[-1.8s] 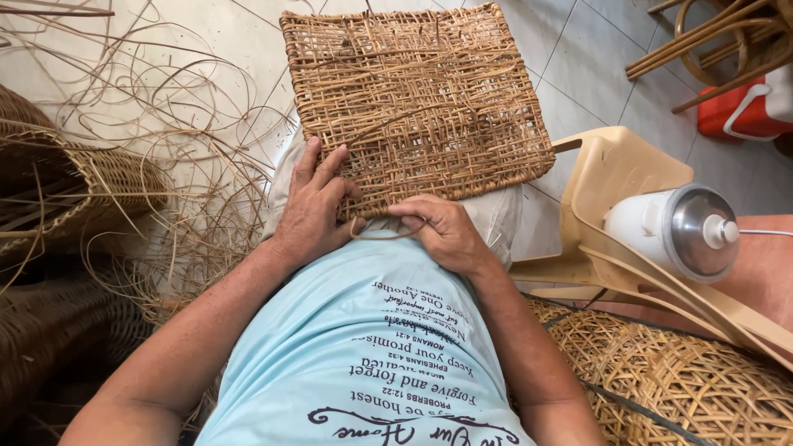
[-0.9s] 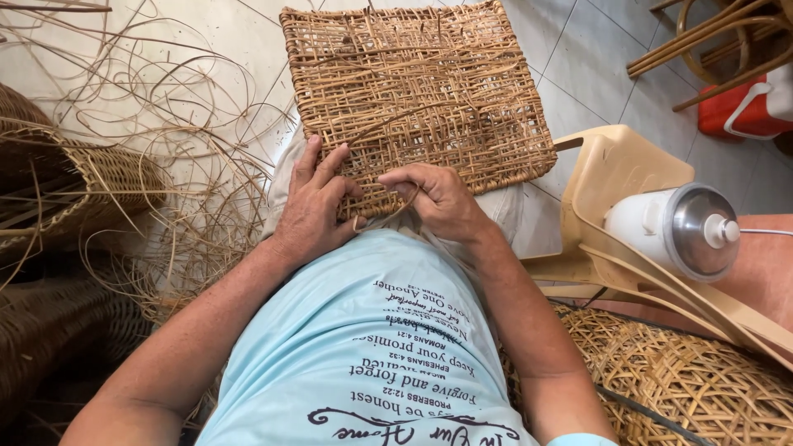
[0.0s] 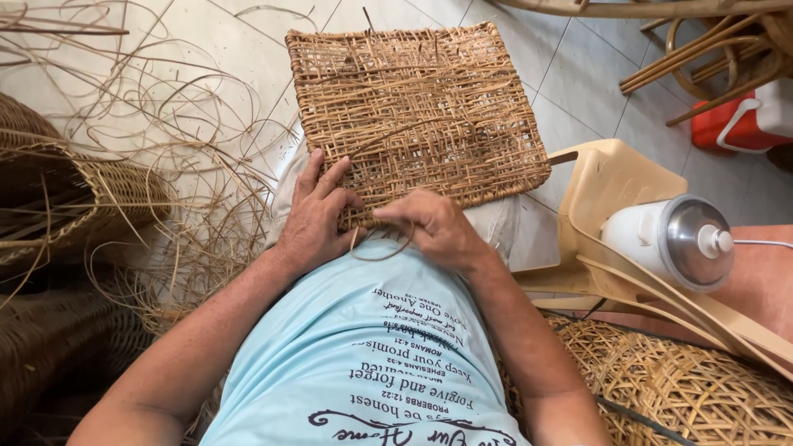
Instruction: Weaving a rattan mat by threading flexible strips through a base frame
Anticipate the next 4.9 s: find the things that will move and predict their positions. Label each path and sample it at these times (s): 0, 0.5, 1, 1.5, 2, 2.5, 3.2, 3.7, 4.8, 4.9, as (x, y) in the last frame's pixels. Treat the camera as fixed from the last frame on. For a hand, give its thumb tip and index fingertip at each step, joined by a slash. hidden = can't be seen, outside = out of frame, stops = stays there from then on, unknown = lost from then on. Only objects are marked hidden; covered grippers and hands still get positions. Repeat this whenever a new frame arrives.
thin flexible rattan strip: (385, 258) (380, 272) (382, 266) (388, 251) (385, 250) (385, 270) (383, 267) (384, 265) (393, 212) (392, 214)
right hand: (397, 217)/(377, 216) (398, 233)/(375, 231) (400, 226)/(375, 225) (399, 220)/(379, 220) (396, 212)/(377, 214) (399, 234)/(381, 236) (396, 232)/(383, 233) (394, 230)/(385, 231) (381, 192)/(382, 187) (381, 191)/(384, 187)

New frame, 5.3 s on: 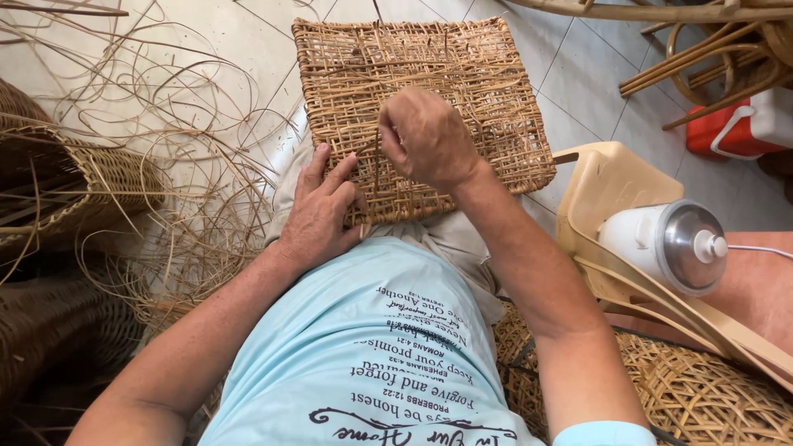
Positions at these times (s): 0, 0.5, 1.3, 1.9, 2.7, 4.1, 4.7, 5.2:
thin flexible rattan strip: (378, 155) (360, 136) (332, 106) (336, 89) (379, 68) (394, 103) (400, 184) (409, 186)
left hand: (364, 229)/(358, 206) (363, 228)/(353, 197) (366, 230)/(351, 153) (364, 233)/(349, 152) (364, 225)/(344, 145) (356, 219)/(341, 182) (349, 207)/(344, 176) (352, 211)/(355, 181)

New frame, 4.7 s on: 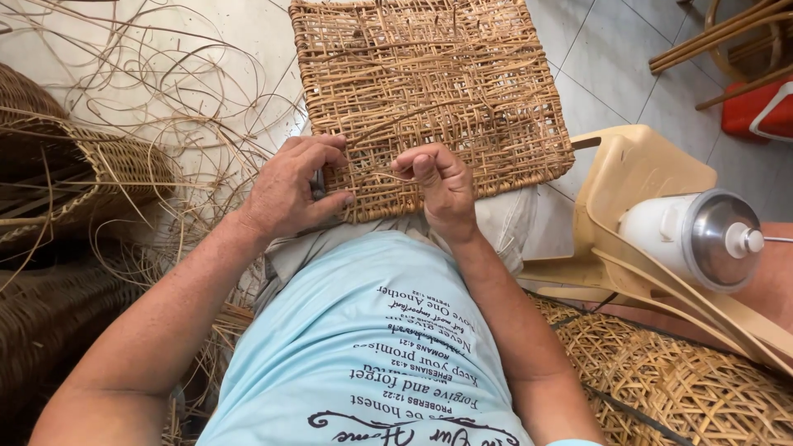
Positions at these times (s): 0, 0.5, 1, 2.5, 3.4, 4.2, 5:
thin flexible rattan strip: (399, 173) (408, 176) (417, 178) (424, 183) (421, 181) (419, 164) (404, 176)
left hand: (349, 198)/(342, 166) (351, 202)/(354, 171) (344, 199)/(354, 175) (341, 198)/(346, 174) (351, 177)/(346, 174) (343, 174)/(337, 160) (346, 181)/(343, 169)
right hand: (419, 157)/(400, 158) (409, 156)/(403, 148) (419, 148)/(408, 144) (422, 148)/(410, 143) (428, 146)/(416, 142) (401, 153)/(398, 146) (379, 157)/(376, 154)

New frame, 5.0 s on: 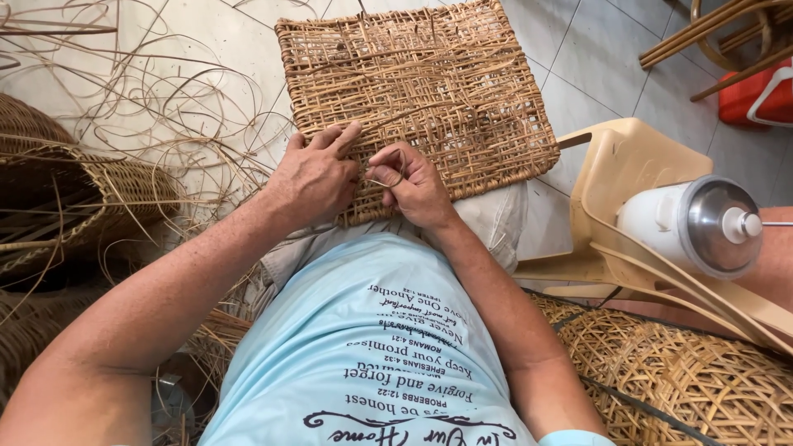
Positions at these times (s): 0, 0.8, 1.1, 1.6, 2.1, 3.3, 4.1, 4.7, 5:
thin flexible rattan strip: (396, 182) (394, 225) (395, 234) (386, 205) (388, 181) (324, 105) (349, 105) (335, 97) (339, 94)
left hand: (342, 190)/(339, 180) (351, 188)/(355, 184) (350, 192)/(356, 184) (349, 171)/(345, 168) (350, 162)/(346, 156) outside/(290, 10) (353, 137)/(348, 137) (343, 121)/(344, 134) (347, 119)/(346, 134)
right hand: (371, 166)/(368, 162) (378, 196)/(371, 197) (379, 202)/(373, 205) (372, 190)/(367, 184) (360, 195)/(373, 197) (364, 197)/(374, 204) (369, 218)/(367, 197) (358, 213)/(364, 197) (359, 213)/(364, 196)

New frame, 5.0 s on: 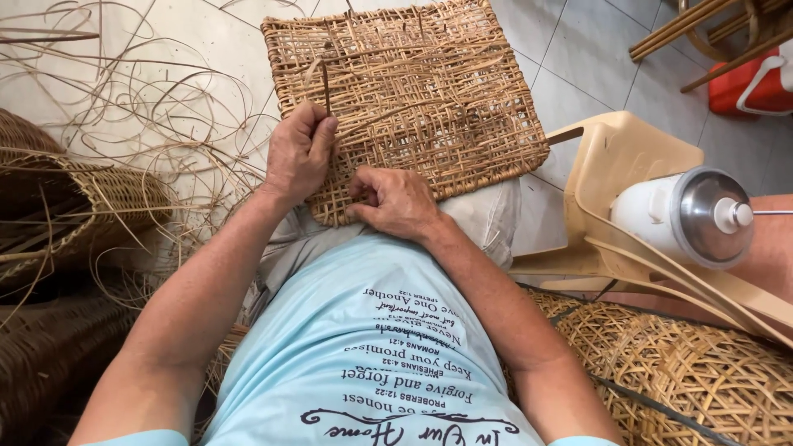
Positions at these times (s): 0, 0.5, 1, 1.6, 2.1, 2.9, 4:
thin flexible rattan strip: (327, 94) (325, 95) (310, 75) (301, 82) (304, 81) (333, 127) (321, 161)
left hand: (336, 119)/(336, 134) (328, 117)/(331, 130) (319, 95)/(315, 97) (311, 101)/(309, 106) (315, 108)/(317, 110) (330, 207)/(320, 164) (321, 189)/(324, 170)
right hand: (351, 213)/(356, 197) (348, 211)/(355, 195) (362, 203)/(359, 197) (354, 188)/(351, 183) (314, 146)/(311, 132) (324, 117)/(340, 92) (322, 164)/(306, 155)

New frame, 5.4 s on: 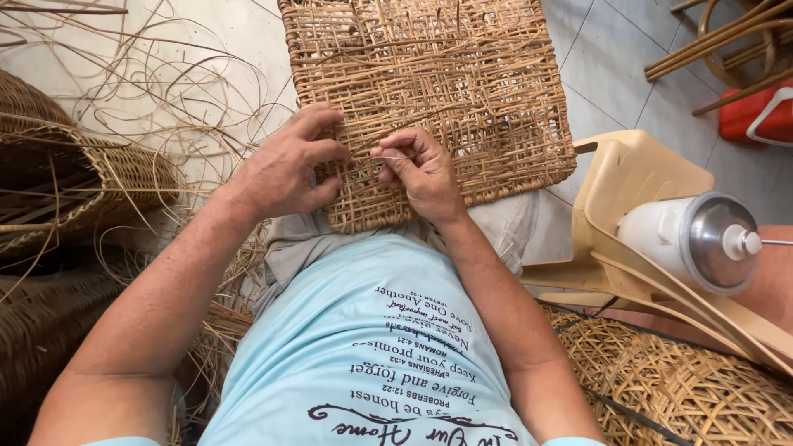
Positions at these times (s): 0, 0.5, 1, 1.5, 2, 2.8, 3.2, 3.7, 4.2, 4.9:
thin flexible rattan strip: (389, 156) (387, 148) (394, 137) (386, 138) (380, 133) (372, 199) (371, 204) (387, 168) (373, 149) (370, 201)
right hand: (386, 149)/(384, 144) (382, 147)/(381, 142) (376, 142)/(372, 136) (367, 143)/(364, 138) (364, 138)/(358, 133) (364, 181)/(358, 180) (363, 182)/(357, 183) (365, 155)/(367, 152) (363, 141)/(357, 139) (363, 179)/(357, 181)

